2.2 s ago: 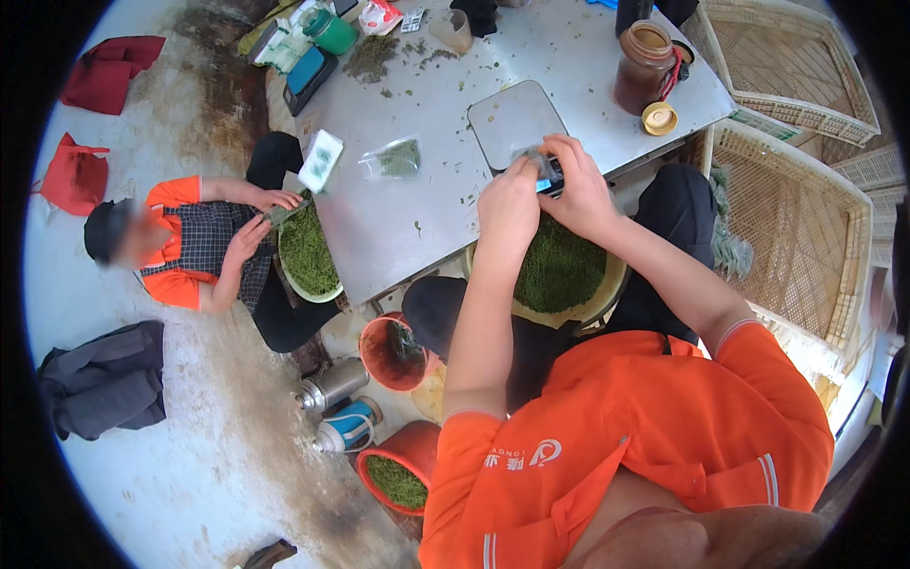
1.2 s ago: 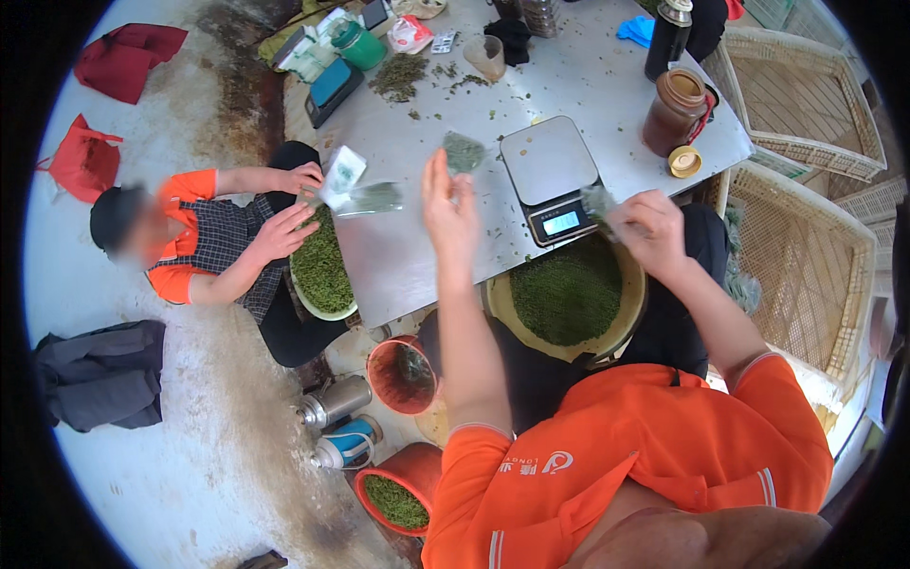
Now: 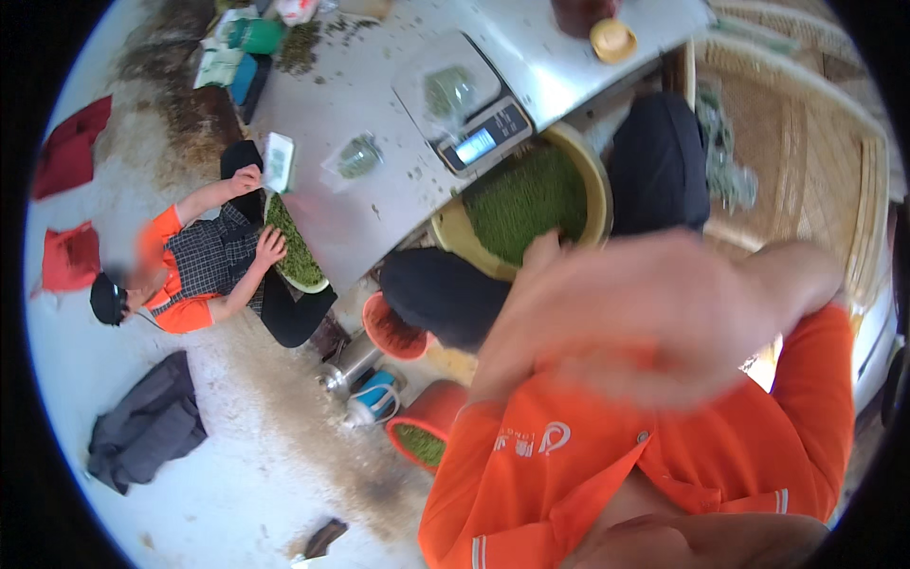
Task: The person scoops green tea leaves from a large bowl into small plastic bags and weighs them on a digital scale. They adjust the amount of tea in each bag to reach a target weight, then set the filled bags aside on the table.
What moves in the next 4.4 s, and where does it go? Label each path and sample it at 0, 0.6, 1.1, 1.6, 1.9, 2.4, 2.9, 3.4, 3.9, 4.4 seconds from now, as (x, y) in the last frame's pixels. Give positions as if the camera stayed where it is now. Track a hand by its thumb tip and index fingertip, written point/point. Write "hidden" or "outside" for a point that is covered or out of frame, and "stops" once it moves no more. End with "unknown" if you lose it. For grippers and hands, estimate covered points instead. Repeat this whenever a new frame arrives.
small plastic bag of tea: (448, 95) (448, 95) (448, 95) (448, 95) (448, 95) (448, 95) (448, 95) (448, 95) (448, 95) (453, 136)
left hand: (568, 242)/(561, 231) (467, 160)/(456, 151) (448, 125)/(438, 120) (457, 188)/(458, 187) (494, 212)/(494, 210) (481, 160)/(457, 142) (477, 142)/(451, 125) (468, 159)/(462, 162) (475, 164)/(462, 139) (472, 161)/(471, 133)
right hand: (591, 354)/(540, 346) (506, 476)/(460, 453) (618, 216)/(598, 221) (672, 464)/(551, 449) (769, 474)/(661, 481) (763, 512)/(692, 505) (770, 506)/(705, 470) (733, 151)/(731, 191) (535, 120)/(532, 95) (497, 154)/(491, 123)

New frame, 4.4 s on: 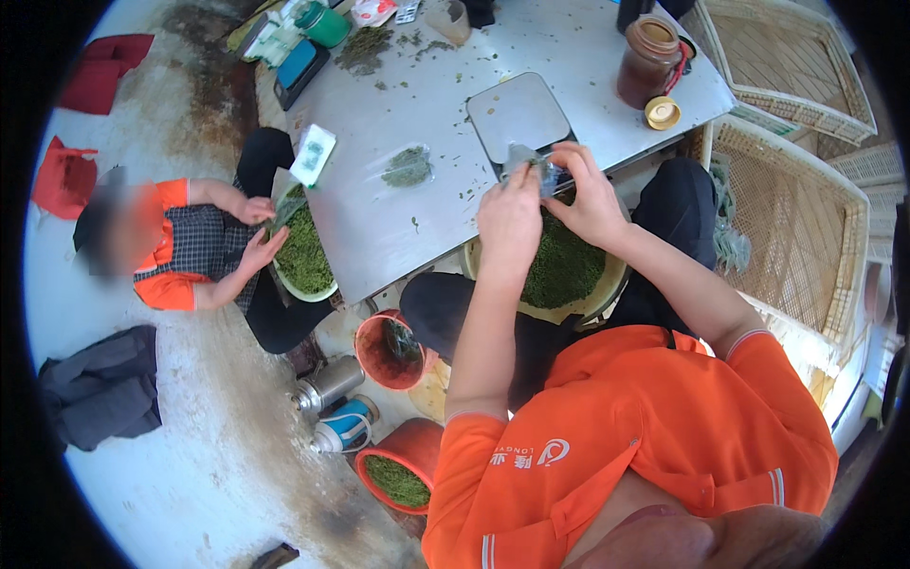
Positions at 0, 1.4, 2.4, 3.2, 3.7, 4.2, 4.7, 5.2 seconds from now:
small plastic bag of tea: (528, 166) (762, 223) hidden hidden hidden hidden hidden hidden
left hand: (528, 196)/(531, 171) (566, 271)/(559, 253) (568, 273)/(568, 270) (518, 215)/(514, 203) (541, 235)/(537, 219) (526, 198)/(515, 182) (525, 208)/(514, 196) (535, 202)/(517, 181)
right hand: (552, 193)/(556, 164) (766, 219)/(768, 218) (671, 169)/(672, 167) (665, 169)/(668, 166) (664, 169)/(667, 167) (662, 168)/(665, 166) (661, 168)/(664, 166) (592, 178)/(592, 171)

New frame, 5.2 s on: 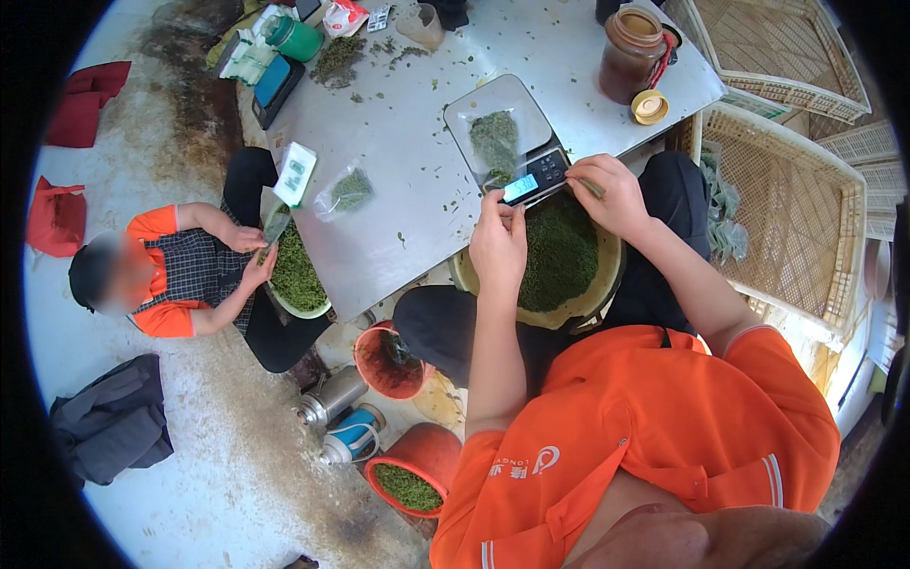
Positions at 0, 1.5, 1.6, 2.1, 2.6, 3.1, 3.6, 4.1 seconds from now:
small plastic bag of tea: (495, 142) (507, 180) (510, 178) (502, 189) (515, 163) (758, 152) hidden hidden
left hand: (519, 210)/(499, 191) (498, 203)/(501, 174) (502, 203)/(505, 178) (493, 208)/(491, 179) (506, 212)/(506, 186) (504, 250)/(501, 239) (531, 273)/(529, 266) (357, 196)/(344, 188)
right hand: (576, 182)/(576, 175) (526, 207)/(531, 173) (520, 202)/(518, 166) (506, 192)/(499, 174) (515, 186)/(514, 179) (761, 156)/(758, 147) (699, 163)/(692, 157) (724, 168)/(722, 154)

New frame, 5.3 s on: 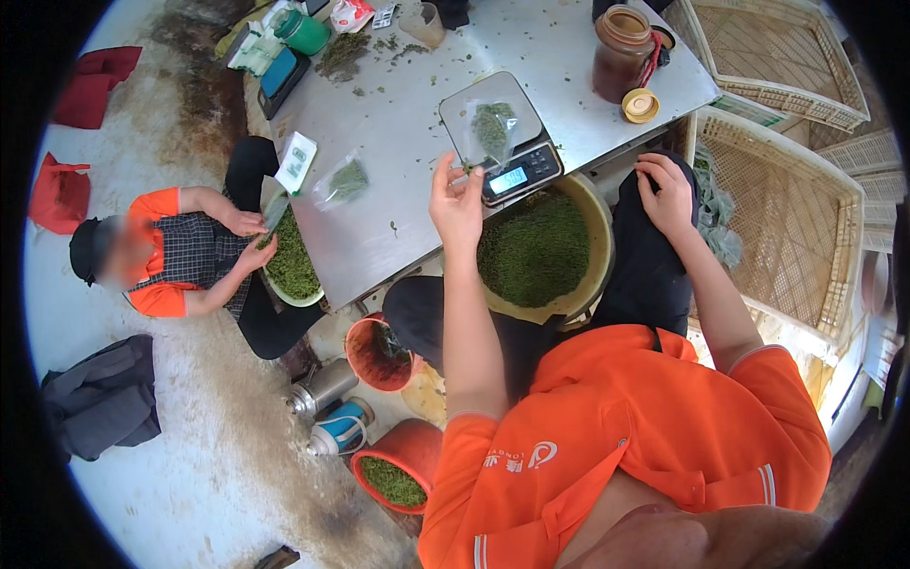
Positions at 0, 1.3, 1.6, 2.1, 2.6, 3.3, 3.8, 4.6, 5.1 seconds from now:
small plastic bag of tea: (492, 131) (492, 131) (492, 131) (492, 131) (492, 131) (492, 131) (492, 131) (511, 166) (516, 163)
left hand: (473, 172)/(458, 161) (533, 258)/(526, 252) (536, 258)/(537, 259) (479, 175)/(478, 183) (503, 204)/(496, 202) (478, 182)/(471, 176) (492, 195)/(488, 174) (500, 194)/(503, 173) (366, 165)/(349, 147)
right hand: (643, 174)/(641, 168) (640, 177)/(636, 169) (640, 177)/(637, 170) (639, 177)/(635, 169) (640, 178)/(635, 170) (642, 179)/(637, 170) (536, 154)/(525, 134) (517, 182)/(511, 147) (531, 179)/(532, 170)

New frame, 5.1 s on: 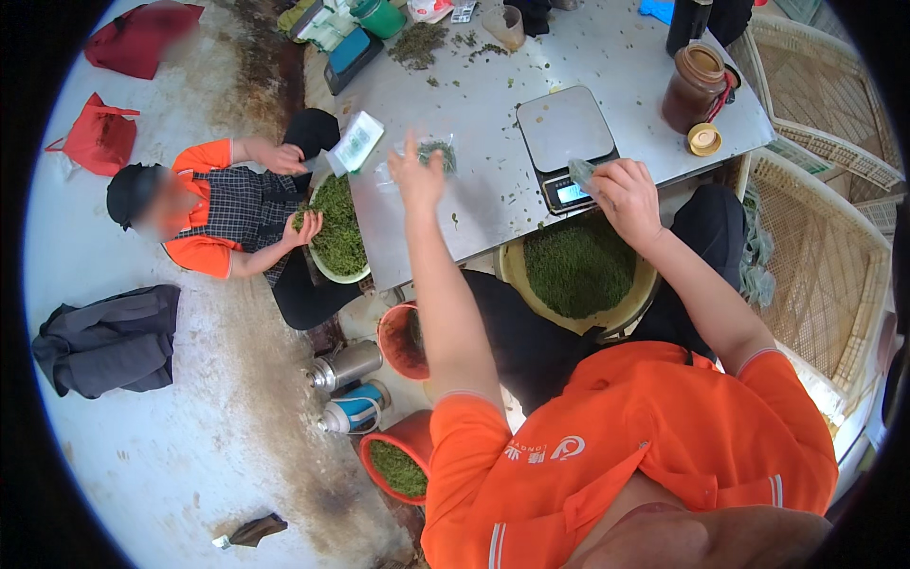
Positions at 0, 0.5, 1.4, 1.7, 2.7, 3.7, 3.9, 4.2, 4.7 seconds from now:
small plastic bag of tea: (438, 156) (438, 156) (438, 156) (438, 156) (438, 156) (409, 162) (476, 132) (560, 140) (560, 140)
small plastic bag of tea: (583, 176) (621, 193) (749, 194) hidden hidden hidden hidden hidden hidden
small plastic bag of tea: (407, 165) (525, 135) (557, 152) (557, 152) (562, 168) (580, 179) (611, 197) (793, 186) hidden
left hand: (432, 156)/(417, 136) (534, 173)/(512, 144) (578, 293)/(576, 284) (587, 303)/(575, 300) (564, 191)/(569, 167) (401, 161)/(392, 149) (483, 157)/(457, 130) (592, 222)/(574, 190) (598, 293)/(595, 279)
right hand: (594, 193)/(597, 185) (638, 206)/(635, 201) (755, 202)/(752, 181) (762, 189)/(766, 175) (588, 193)/(590, 178) (596, 188)/(596, 185) (633, 205)/(637, 205) (800, 195)/(802, 189) (755, 261)/(757, 260)

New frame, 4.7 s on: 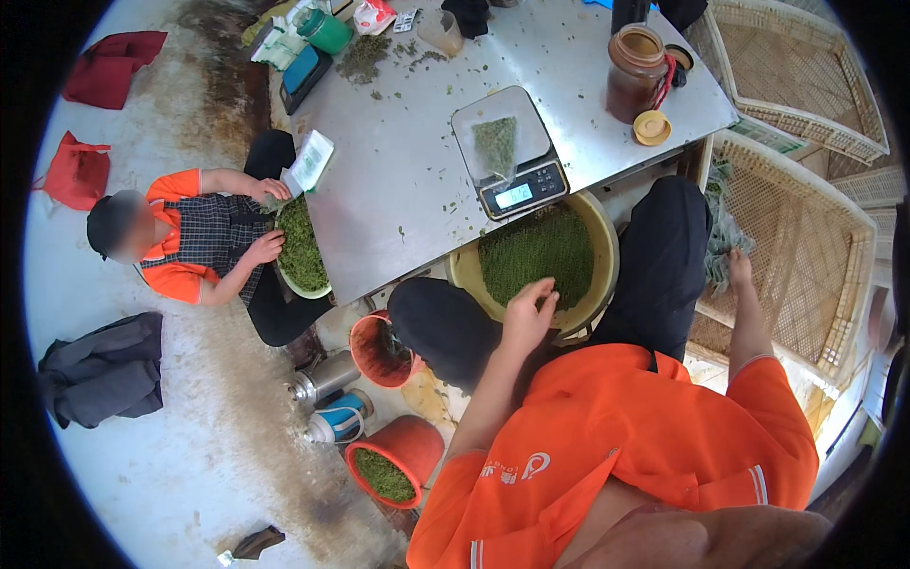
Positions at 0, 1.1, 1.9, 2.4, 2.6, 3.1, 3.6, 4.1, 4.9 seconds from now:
small plastic bag of tea: (495, 147) (495, 147) (495, 147) (495, 147) (495, 147) (495, 147) (495, 147) (499, 165) (577, 183)
left hand: (554, 294)/(550, 279) (542, 263)/(530, 250) (523, 207)/(505, 193) (507, 213)/(495, 207) (496, 220)/(481, 210) (524, 224)/(508, 207) (517, 214)/(504, 199) (498, 207)/(498, 176) (498, 239)/(497, 228)
right hand: (731, 247)/(734, 246) (652, 190)/(654, 187) stops

